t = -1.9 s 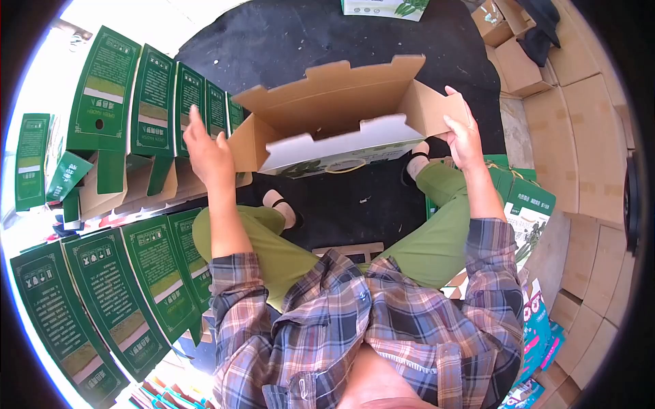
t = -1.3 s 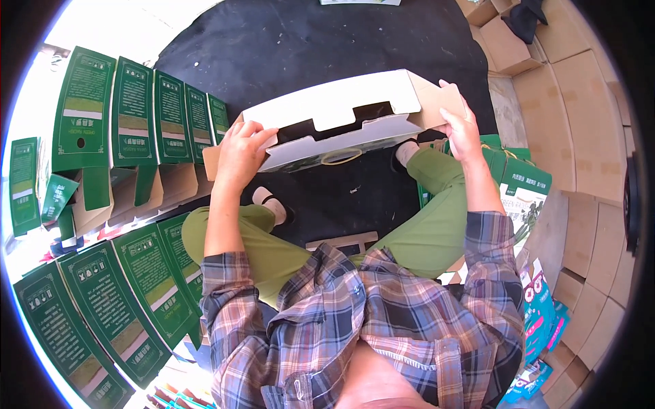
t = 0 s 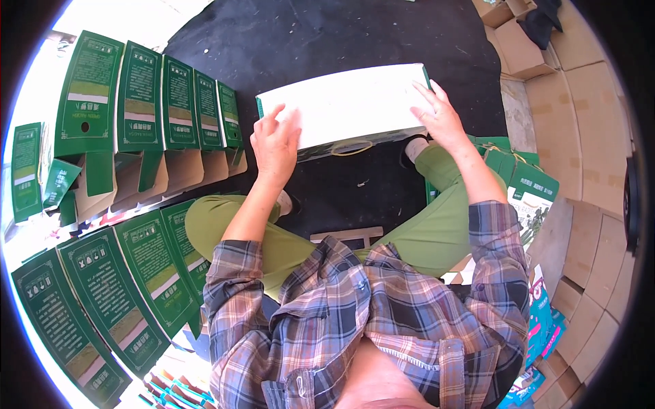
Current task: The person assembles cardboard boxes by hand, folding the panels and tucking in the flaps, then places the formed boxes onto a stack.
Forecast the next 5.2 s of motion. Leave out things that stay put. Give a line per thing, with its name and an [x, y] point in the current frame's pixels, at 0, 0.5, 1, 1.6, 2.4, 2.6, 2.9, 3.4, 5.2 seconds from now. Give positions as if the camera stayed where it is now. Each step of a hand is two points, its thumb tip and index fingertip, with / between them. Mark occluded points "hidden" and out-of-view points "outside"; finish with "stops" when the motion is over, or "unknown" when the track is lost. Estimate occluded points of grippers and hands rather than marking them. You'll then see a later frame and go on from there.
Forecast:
green and white carton with yellow handle: [343, 110] [345, 110] [345, 111] [349, 130] [337, 106] [335, 113] [340, 123] stops
left hand: [298, 131]/[294, 109] [314, 150]/[311, 124] [315, 151]/[312, 126] [255, 119]/[271, 120] [249, 129]/[260, 128] [256, 135]/[264, 135] [257, 122]/[267, 128] [284, 133]/[268, 116] [296, 152]/[295, 125]
right hand: [413, 105]/[415, 85] [407, 136]/[401, 108] [408, 139]/[404, 112] [421, 109]/[418, 122] [416, 120]/[412, 117] [413, 124]/[408, 119] [418, 117]/[409, 116] [370, 107]/[364, 93] [401, 153]/[394, 118]

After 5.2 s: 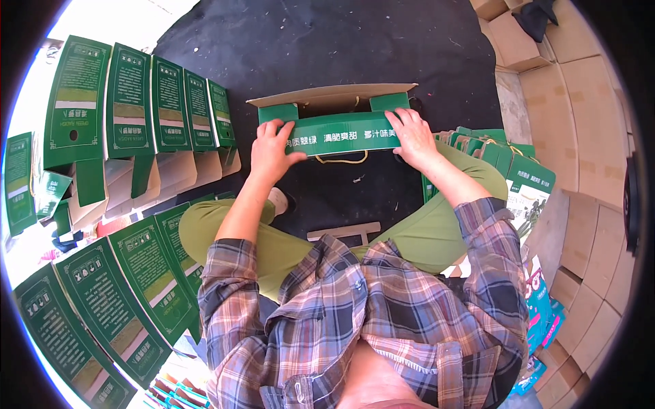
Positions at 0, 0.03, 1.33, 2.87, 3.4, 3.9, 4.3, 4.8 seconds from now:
green and white carton with yellow handle: [336, 123] [336, 122] [336, 123] [37, 119] [29, 128] hidden hidden hidden
green and white carton with yellow handle: [526, 204] [526, 204] [526, 204] [526, 204] [526, 204] [526, 204] [526, 204] [502, 213]
left hand: [290, 150]/[287, 123] [293, 155]/[290, 123] [318, 152]/[300, 129] unknown
right hand: [397, 148]/[388, 113] [397, 147]/[388, 113] [418, 102]/[418, 73] [446, 78]/[441, 66] [438, 76]/[435, 65] [435, 78]/[434, 66] [496, 143]/[495, 137] [453, 217]/[445, 212]

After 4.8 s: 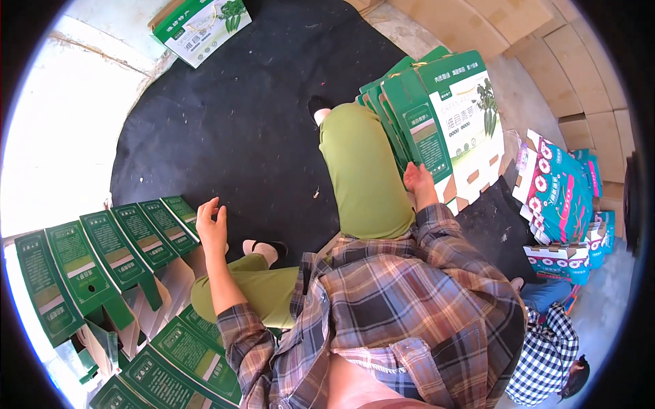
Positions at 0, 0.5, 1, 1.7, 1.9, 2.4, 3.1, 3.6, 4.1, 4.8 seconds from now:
green and white carton with yellow handle: [458, 125] [459, 120] [448, 34] [162, 211] [171, 215] [160, 217] [171, 211] [188, 208] [184, 215] [200, 212]
left hand: [222, 208]/[216, 198] [226, 212]/[221, 202] [222, 206]/[216, 197] [138, 249]/[138, 237] [150, 238]/[148, 234] [161, 240]/[157, 237] [170, 234]/[167, 226] [191, 222]/[174, 224] [202, 222]/[179, 208] [201, 220]/[193, 217]
right hand: [423, 163]/[413, 164] [460, 159]/[451, 157] [477, 79]/[472, 84] [290, 79]/[284, 75] [275, 76]/[277, 58] [256, 82]/[289, 28] [280, 84]/[265, 54] [266, 98]/[255, 77] [262, 123]/[231, 113] [258, 135]/[256, 121]

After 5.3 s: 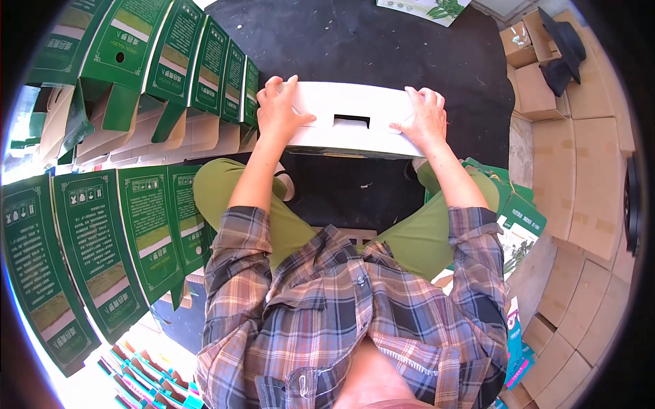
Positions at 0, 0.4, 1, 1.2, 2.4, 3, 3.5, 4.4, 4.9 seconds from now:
green and white carton with yellow handle: [352, 121] [352, 127] [356, 138] [348, 142] [361, 130] [360, 123] [362, 121] [351, 120] [351, 126]
left hand: [310, 118]/[296, 78] [309, 121]/[297, 87] [264, 91]/[280, 102] [262, 107]/[275, 110] [286, 143]/[284, 143] [288, 148]/[286, 145] [289, 135]/[285, 136] [318, 152]/[317, 133] [318, 153]/[318, 146]
right hand: [395, 124]/[408, 88] [401, 124]/[412, 100] [424, 124]/[415, 129] [421, 118]/[409, 126] [431, 115]/[429, 110] [326, 139]/[315, 130] [298, 144]/[297, 143] [341, 159]/[325, 143] [360, 123]/[354, 119]

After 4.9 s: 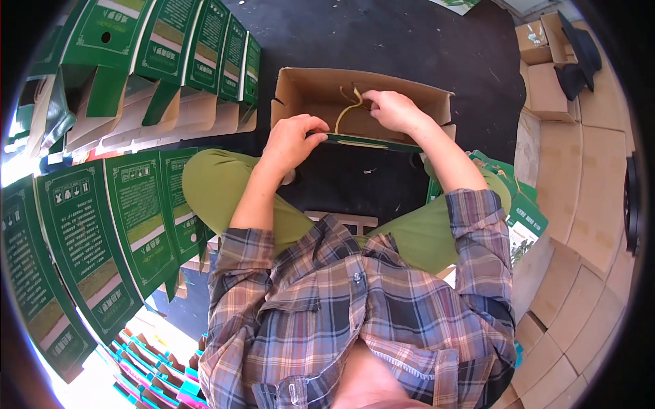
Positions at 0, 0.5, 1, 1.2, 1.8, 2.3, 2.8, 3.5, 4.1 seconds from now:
left hand: [325, 137]/[325, 130] [322, 132]/[321, 127] [303, 127]/[297, 90] [312, 132]/[305, 92] [308, 112]/[298, 90] [325, 138]/[328, 104] [321, 139]/[329, 105] [332, 144]/[330, 102] [221, 154]/[218, 143]
right hand: [370, 108]/[364, 102] [457, 102]/[453, 98] [434, 131]/[442, 111] [425, 130]/[431, 112] [433, 108]/[432, 106] [416, 153]/[418, 116] [416, 150]/[416, 117] [400, 151]/[399, 113] [406, 156]/[403, 116]

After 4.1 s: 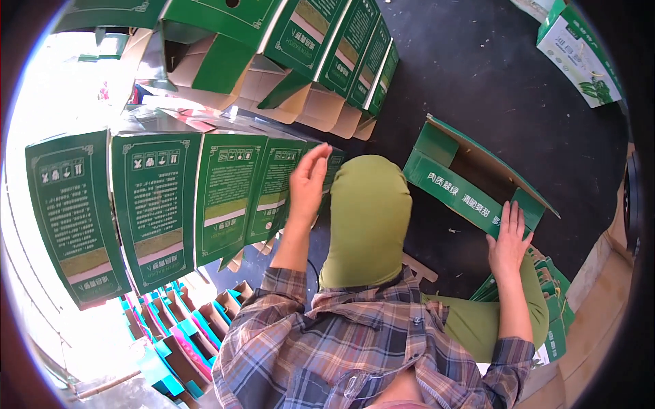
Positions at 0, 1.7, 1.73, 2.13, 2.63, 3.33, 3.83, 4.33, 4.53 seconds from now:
green and white carton with yellow handle: [476, 182] [483, 202] [484, 201] [482, 197] [487, 202] [482, 206] stops
stack of green cartons: [292, 49] [292, 49] [292, 49] [292, 49] [292, 49] [302, 78] [233, 62] [211, 49] [213, 41]
stack of green cartons: [159, 210] [181, 197] [181, 195] [166, 204] [194, 198] stops
left hand: [329, 163]/[329, 149] [298, 178]/[284, 166] [298, 177]/[285, 165] [289, 176]/[275, 165] [431, 143]/[425, 117] [415, 107]/[399, 80] [369, 90]/[356, 66] [346, 81]/[334, 60] [344, 82]/[331, 61]
right hand: [493, 239]/[509, 202] [507, 249]/[516, 221] [507, 248]/[517, 221] [506, 247]/[515, 217] [504, 248]/[514, 218] [505, 253]/[514, 223] [507, 254]/[516, 223] [510, 258]/[518, 227] [509, 259]/[517, 226]

